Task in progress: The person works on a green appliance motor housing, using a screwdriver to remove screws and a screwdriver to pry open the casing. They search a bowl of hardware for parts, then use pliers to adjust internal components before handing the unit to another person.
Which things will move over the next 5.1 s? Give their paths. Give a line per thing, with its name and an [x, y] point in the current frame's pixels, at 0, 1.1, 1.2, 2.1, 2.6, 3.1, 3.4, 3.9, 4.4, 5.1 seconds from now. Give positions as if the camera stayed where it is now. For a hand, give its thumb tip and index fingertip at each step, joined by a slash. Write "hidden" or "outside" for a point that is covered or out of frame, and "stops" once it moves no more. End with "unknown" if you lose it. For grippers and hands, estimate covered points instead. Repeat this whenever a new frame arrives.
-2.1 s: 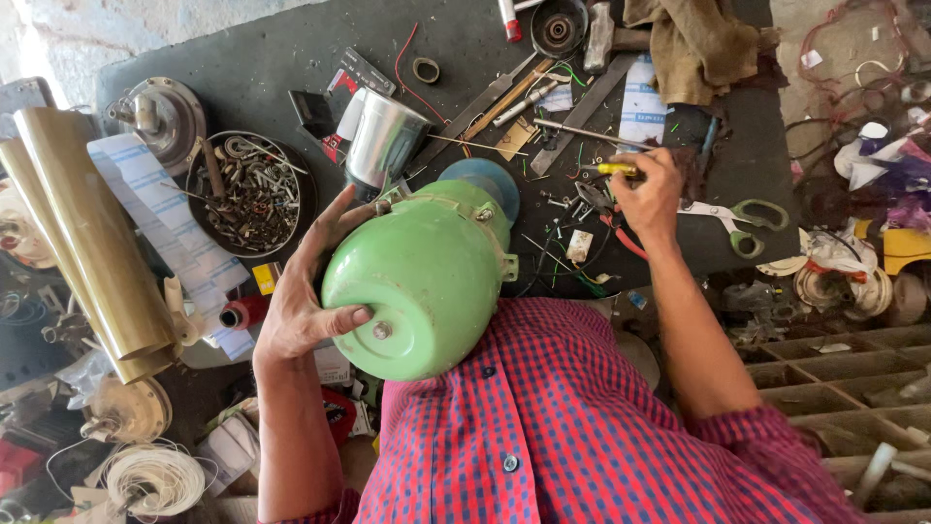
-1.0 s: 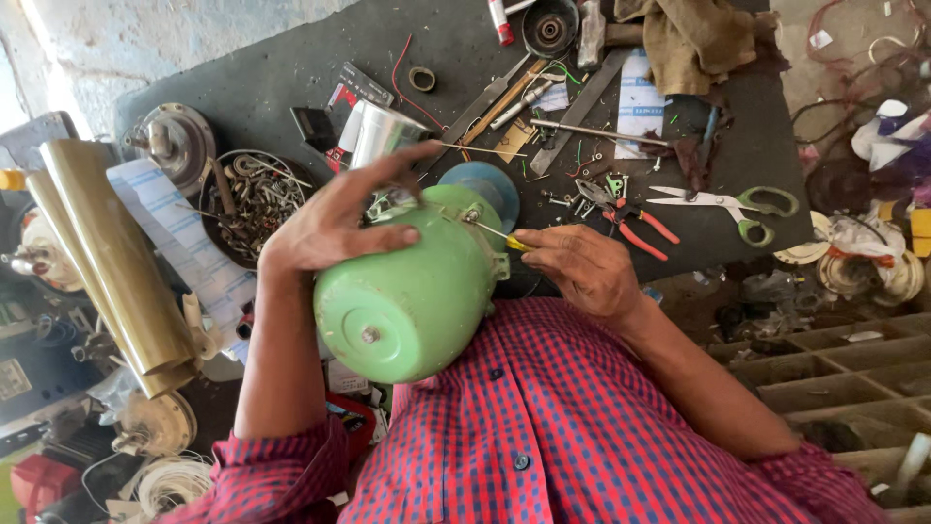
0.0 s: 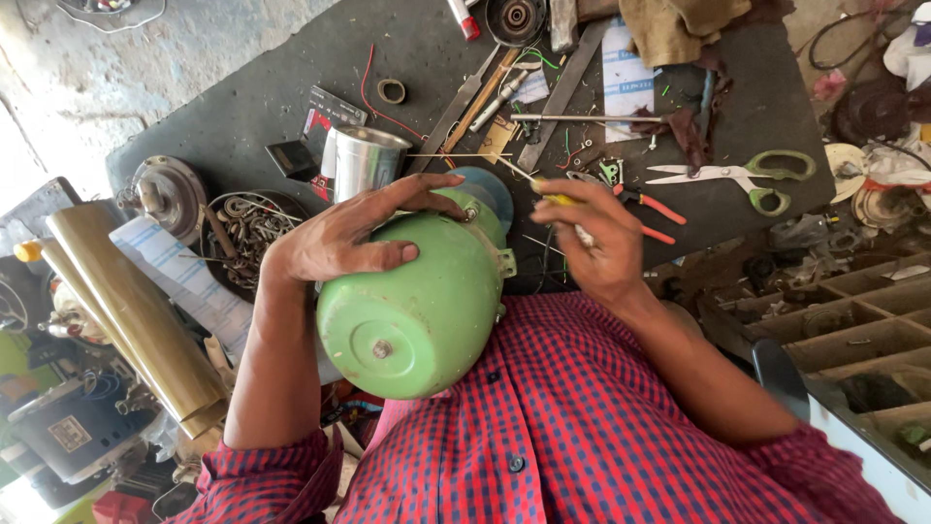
green motor housing with blue base: [415, 291] [411, 294] [410, 293] [421, 282] [390, 298] [373, 302] [365, 307] [355, 311] stops
yellow-handled screwdriver: [550, 194] [467, 183] [463, 180] [574, 149] [576, 156] [560, 170] stops
left hand: [416, 259]/[455, 176] [409, 266]/[446, 170] [407, 268]/[445, 172] [381, 251]/[390, 166] [357, 330]/[342, 218] [337, 363]/[321, 242] [332, 368]/[318, 245] [329, 369]/[312, 247] [335, 367]/[314, 245] [332, 362]/[313, 240]
right hand: [554, 220]/[542, 211] [480, 233]/[470, 227] [476, 230]/[471, 224] [570, 183]/[576, 173] [563, 181]/[571, 173] [424, 266]/[410, 258] [407, 285]/[374, 258] [414, 285]/[382, 270] [415, 278]/[383, 276] [409, 275]/[380, 273]

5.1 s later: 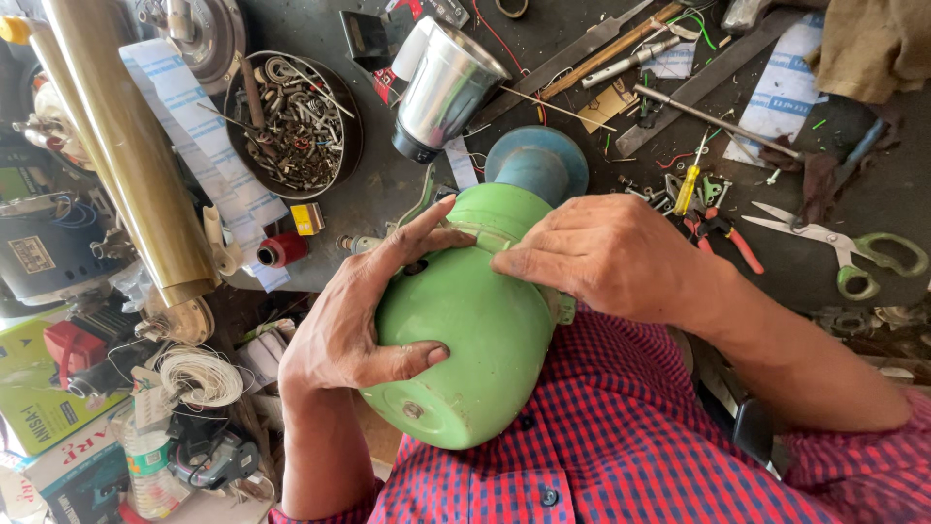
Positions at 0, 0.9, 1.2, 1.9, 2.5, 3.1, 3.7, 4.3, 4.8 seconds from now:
green motor housing with blue base: [470, 306] [466, 313] [459, 317] [453, 326] [448, 347] [447, 350] [451, 348] [460, 337] [468, 315]
left hand: [440, 358]/[442, 198] [442, 362]/[442, 202] [441, 362]/[438, 204] [441, 363]/[439, 202] [441, 361]/[439, 206] [441, 353]/[439, 206] [442, 346]/[442, 202] [443, 352]/[444, 201] [416, 343]/[432, 218]
right hand: [536, 274]/[502, 259] [517, 281]/[510, 265] [516, 284]/[507, 264] [512, 286]/[509, 267] [508, 280]/[507, 259] [502, 276]/[510, 256] [512, 270]/[513, 250] [521, 266]/[522, 255] [516, 283]/[500, 255]

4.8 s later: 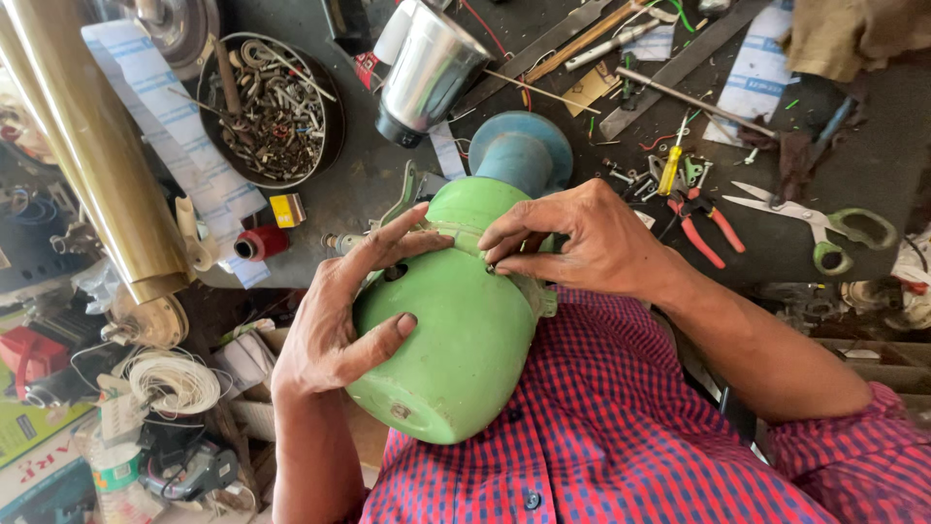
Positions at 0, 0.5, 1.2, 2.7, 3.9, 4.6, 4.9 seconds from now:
left hand: [402, 331]/[416, 203] [401, 333]/[417, 210] [404, 329]/[416, 205] [419, 318]/[431, 201] [423, 315]/[437, 196] stops
right hand: [503, 270]/[487, 241] [501, 270]/[486, 244] [503, 275]/[487, 257] [495, 265]/[496, 247] [480, 259]/[507, 242] [510, 267]/[503, 248] [514, 263]/[504, 248]

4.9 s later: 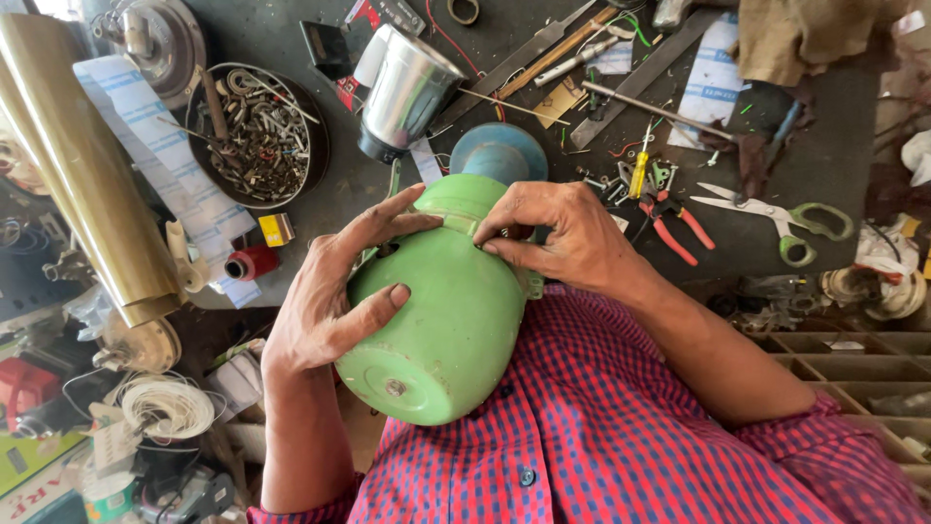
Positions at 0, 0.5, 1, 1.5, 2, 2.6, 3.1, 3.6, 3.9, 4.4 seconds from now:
left hand: [404, 303]/[413, 189] [395, 314]/[409, 201] [392, 319]/[404, 203] [393, 322]/[407, 205] [393, 320]/[408, 203] [397, 317]/[412, 202] [390, 319]/[406, 218] [390, 317]/[405, 220] [399, 314]/[411, 217] [399, 313]/[411, 213]
right hand: [492, 252]/[481, 237] [486, 255]/[476, 239] [481, 263]/[473, 247] [487, 263]/[478, 243] [487, 264]/[471, 235] [492, 258]/[481, 237] [500, 261]/[496, 237] [490, 273]/[477, 246] stops

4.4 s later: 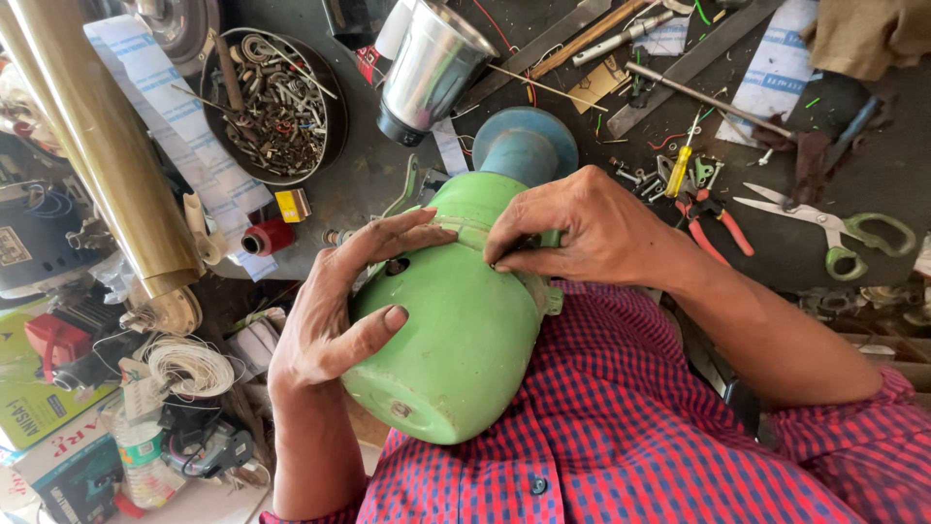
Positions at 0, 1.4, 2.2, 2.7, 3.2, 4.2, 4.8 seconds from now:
green motor housing with blue base: [454, 298] [461, 302] [481, 299] [483, 290] [458, 298] stops
left hand: [405, 322]/[423, 211] [421, 317]/[433, 209] [426, 316]/[440, 201] [414, 371]/[367, 250] [391, 388]/[346, 270] [388, 398]/[347, 278] [389, 397]/[350, 278]
right hand: [509, 271]/[495, 252] [513, 267]/[498, 252] [509, 268]/[503, 247] [523, 253]/[517, 236] [505, 272]/[495, 256] [502, 282]/[488, 271] [503, 274]/[490, 265]

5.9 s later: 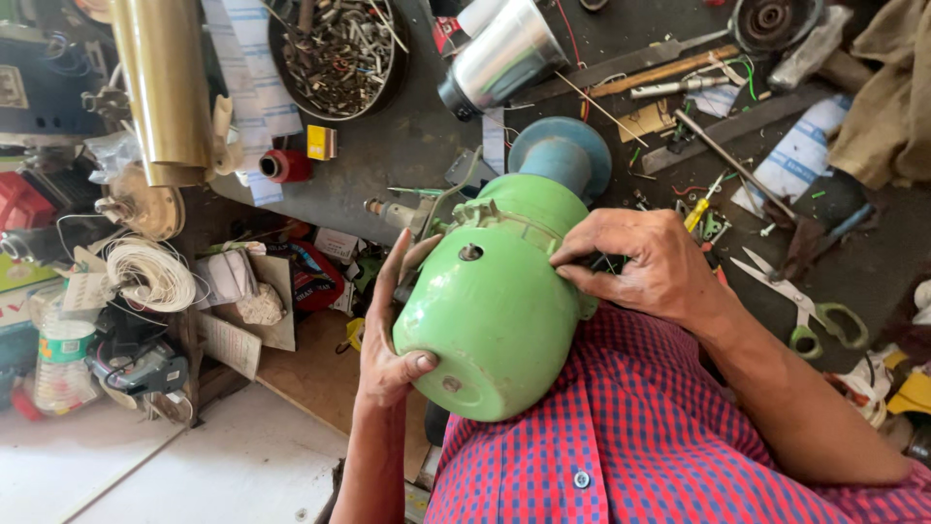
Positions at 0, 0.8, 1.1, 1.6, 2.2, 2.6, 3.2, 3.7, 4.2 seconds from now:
green motor housing with blue base: [498, 288] [494, 294] [496, 294] [497, 294] [501, 304] [510, 316] [510, 325] [507, 332] [488, 307]
left hand: [431, 363]/[408, 230] [430, 369]/[410, 236] [432, 370]/[410, 234] [434, 369]/[413, 233] [437, 369]/[414, 236] [449, 372]/[425, 239] [445, 383]/[427, 249] [441, 389]/[429, 257] [425, 379]/[407, 245]
right hand: [565, 272]/[559, 254] [569, 281]/[560, 262] [569, 283]/[562, 262] [563, 279]/[565, 261] [572, 265]/[577, 253] [578, 260]/[583, 248] [577, 264]/[579, 254] [582, 276]/[575, 259] [558, 285]/[554, 271]

